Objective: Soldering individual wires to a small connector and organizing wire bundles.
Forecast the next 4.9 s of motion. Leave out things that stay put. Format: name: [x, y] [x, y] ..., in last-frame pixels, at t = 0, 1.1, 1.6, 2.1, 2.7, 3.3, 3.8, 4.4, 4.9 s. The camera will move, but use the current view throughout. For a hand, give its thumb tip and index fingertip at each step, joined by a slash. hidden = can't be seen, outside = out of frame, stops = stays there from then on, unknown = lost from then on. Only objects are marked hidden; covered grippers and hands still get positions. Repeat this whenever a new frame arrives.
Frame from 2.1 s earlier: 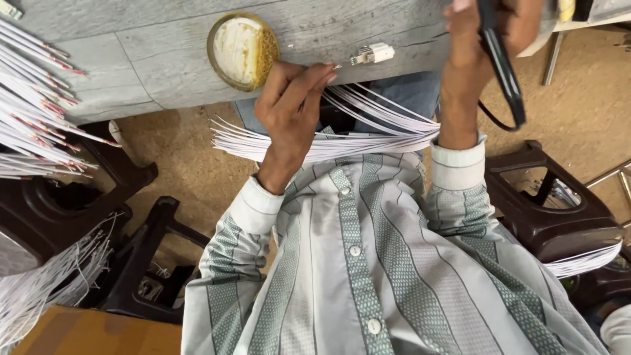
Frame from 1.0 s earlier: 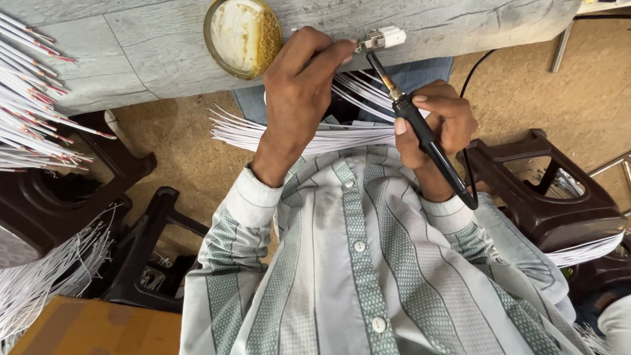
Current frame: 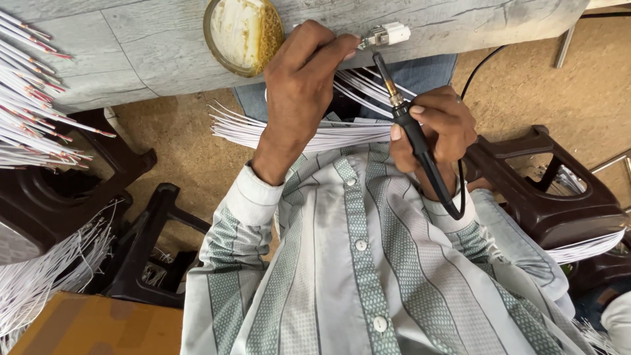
black soldering iron: [410, 128] [407, 127] [410, 128] [412, 128] [411, 127] [411, 128] [417, 128] [512, 25] [520, 32]
white cable: [355, 45] [356, 45] [326, 54] [329, 55] [329, 55] [330, 56] [330, 56] [359, 48] [357, 49]
right hand: [396, 120]/[421, 108] [393, 122]/[416, 107] [397, 123]/[419, 109] [398, 123]/[421, 108] [397, 121]/[419, 108] [399, 123]/[421, 109] [410, 120]/[425, 107] outside outside

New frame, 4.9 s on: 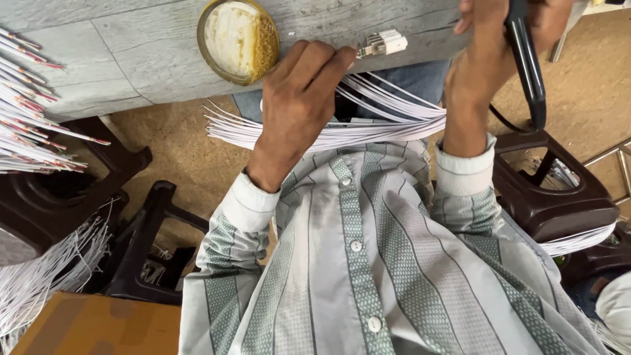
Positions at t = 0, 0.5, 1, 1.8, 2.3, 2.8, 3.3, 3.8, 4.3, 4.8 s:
black soldering iron: [519, 35] [425, 137] [407, 132] [468, 98] [446, 122] [428, 119] [426, 120] [425, 120] [424, 121] [419, 120]
white cable: [353, 54] [354, 52] [353, 53] [353, 53] [335, 59] [356, 52] stops
left hand: [341, 63]/[349, 50] [353, 60]/[351, 50] [349, 61]/[350, 51] [350, 59]/[351, 50] [337, 70]/[359, 47] [338, 70]/[352, 49] [335, 70]/[351, 50] [335, 69]/[351, 50] [335, 69]/[351, 51] [343, 65]/[351, 51]
right hand: outside [411, 125]/[440, 116] [392, 125]/[418, 111] [453, 105]/[464, 83] [437, 118]/[459, 104] [413, 115]/[438, 103] [410, 117]/[438, 103] [410, 117]/[436, 103] [411, 119]/[436, 103] [405, 119]/[428, 103]

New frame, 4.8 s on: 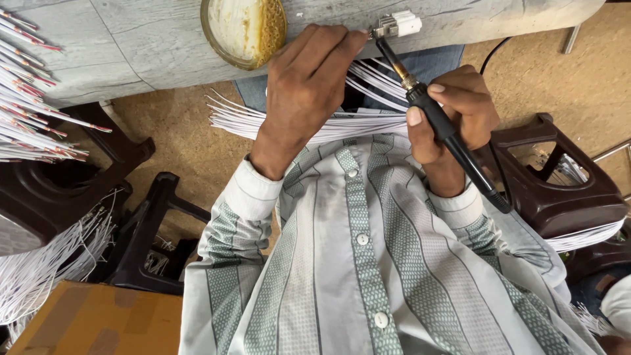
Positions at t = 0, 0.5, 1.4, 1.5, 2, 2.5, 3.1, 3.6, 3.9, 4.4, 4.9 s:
black soldering iron: [429, 108] [439, 111] [486, 102] [494, 98] [541, 83] [630, 55] hidden hidden hidden hidden hidden
white cable: [367, 35] [367, 36] [356, 70] [350, 76] [306, 59] hidden hidden hidden hidden hidden hidden
small metal USB connector: [380, 32] [380, 32] [372, 66] hidden hidden hidden hidden hidden hidden hidden hidden
red-handled wire cutters: hidden hidden hidden hidden hidden hidden hidden hidden [473, 154] [362, 113] [440, 81]
white cable: hidden hidden hidden hidden hidden hidden hidden hidden [202, 105] [99, 220] [390, 88]
left hand: [350, 49]/[360, 33] [347, 52]/[360, 35] [347, 77]/[356, 64] [357, 88]/[366, 75] [304, 105]/[333, 82] [312, 111]/[310, 109] [310, 101]/[317, 97] [321, 103]/[326, 101] [290, 116]/[285, 105] [90, 213]/[77, 210] [388, 94]/[390, 81]
right hand: [414, 107]/[439, 90] [424, 108]/[454, 92] [469, 100]/[506, 83] [478, 96]/[516, 78] [521, 78]/[562, 61] [630, 51]/outside outside [588, 95]/outside [454, 160]/[466, 119] [348, 119]/[333, 102] [418, 71]/[414, 62]

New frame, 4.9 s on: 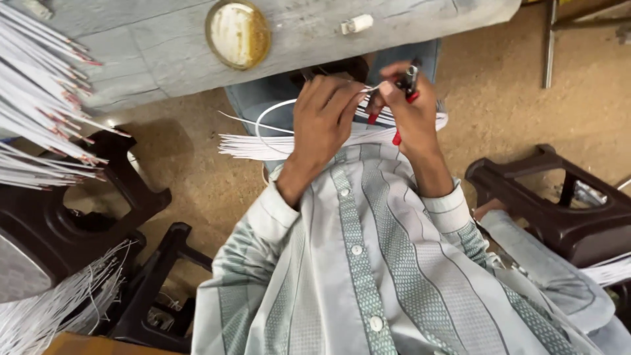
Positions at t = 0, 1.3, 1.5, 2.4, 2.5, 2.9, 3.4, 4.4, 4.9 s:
red-handled wire cutters: [404, 91] [374, 123] [371, 118] [357, 123] [357, 123] [353, 123] [351, 123] [502, 37] hidden
white cable: [361, 91] [331, 144] [332, 136] [343, 114] [342, 114] [341, 115] [340, 118] [345, 103] [326, 109]
left hand: [361, 97]/[360, 85] [341, 138]/[339, 130] [341, 131]/[338, 124] [339, 119]/[339, 110] [339, 119]/[340, 109] [339, 122]/[339, 112] [338, 123]/[337, 114] [338, 107]/[351, 109] [326, 113]/[331, 103]
right hand: [385, 84]/[382, 80] [346, 131]/[351, 127] [347, 125]/[349, 117] [351, 128]/[347, 113] [351, 129]/[346, 113] [349, 130]/[347, 114] [348, 130]/[347, 115] [473, 33]/[469, 19] [364, 106]/[364, 94]

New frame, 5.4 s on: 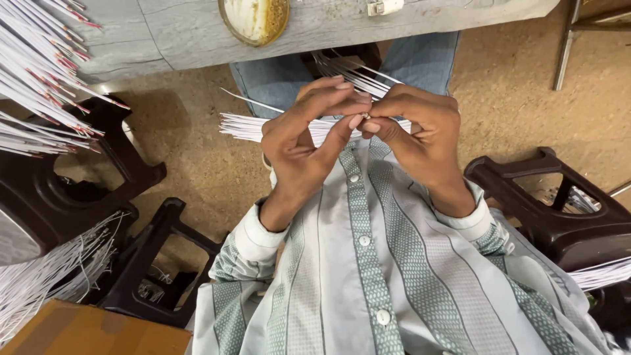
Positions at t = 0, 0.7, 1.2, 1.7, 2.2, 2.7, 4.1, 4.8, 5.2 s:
left hand: [357, 117]/[348, 87] [355, 107]/[346, 82] [353, 106]/[347, 73] [355, 106]/[352, 87] [349, 106]/[343, 70] [353, 108]/[346, 79] [364, 123]/[360, 96] [358, 114]/[368, 86] [361, 118]/[367, 86]
right hand: [362, 120]/[364, 115] [373, 111]/[373, 108] [366, 114]/[366, 112] [369, 110]/[367, 106] [369, 115]/[366, 113] [368, 116]/[365, 117] [383, 119]/[383, 126] [370, 111]/[369, 108] [369, 116]/[368, 112]

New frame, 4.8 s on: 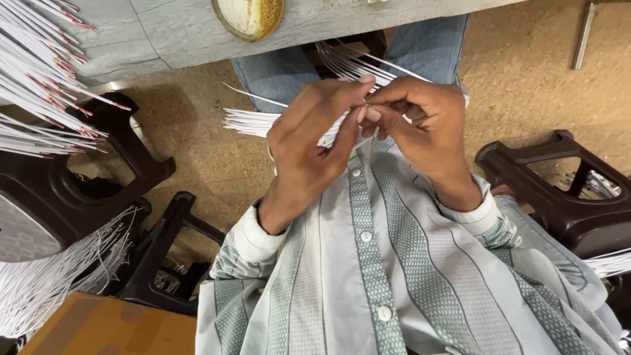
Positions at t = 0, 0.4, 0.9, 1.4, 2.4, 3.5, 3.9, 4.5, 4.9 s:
white cable: [366, 106] [363, 113] [363, 109] [362, 107] [362, 113] [347, 123] [357, 108] [356, 108] [362, 104]
left hand: [356, 110]/[364, 82] [360, 115]/[365, 82] [357, 101]/[359, 81] [355, 110]/[330, 66] [354, 115]/[340, 82] [339, 122]/[344, 74] [339, 110]/[323, 74] [347, 112]/[338, 88] [357, 109]/[353, 99]
right hand: [369, 107]/[368, 104] [368, 112]/[368, 107] [370, 107]/[365, 105] [372, 106]/[367, 107] [369, 111]/[364, 113] [354, 127]/[352, 120] [364, 107]/[360, 101] [368, 108]/[363, 106] [371, 106]/[364, 103]

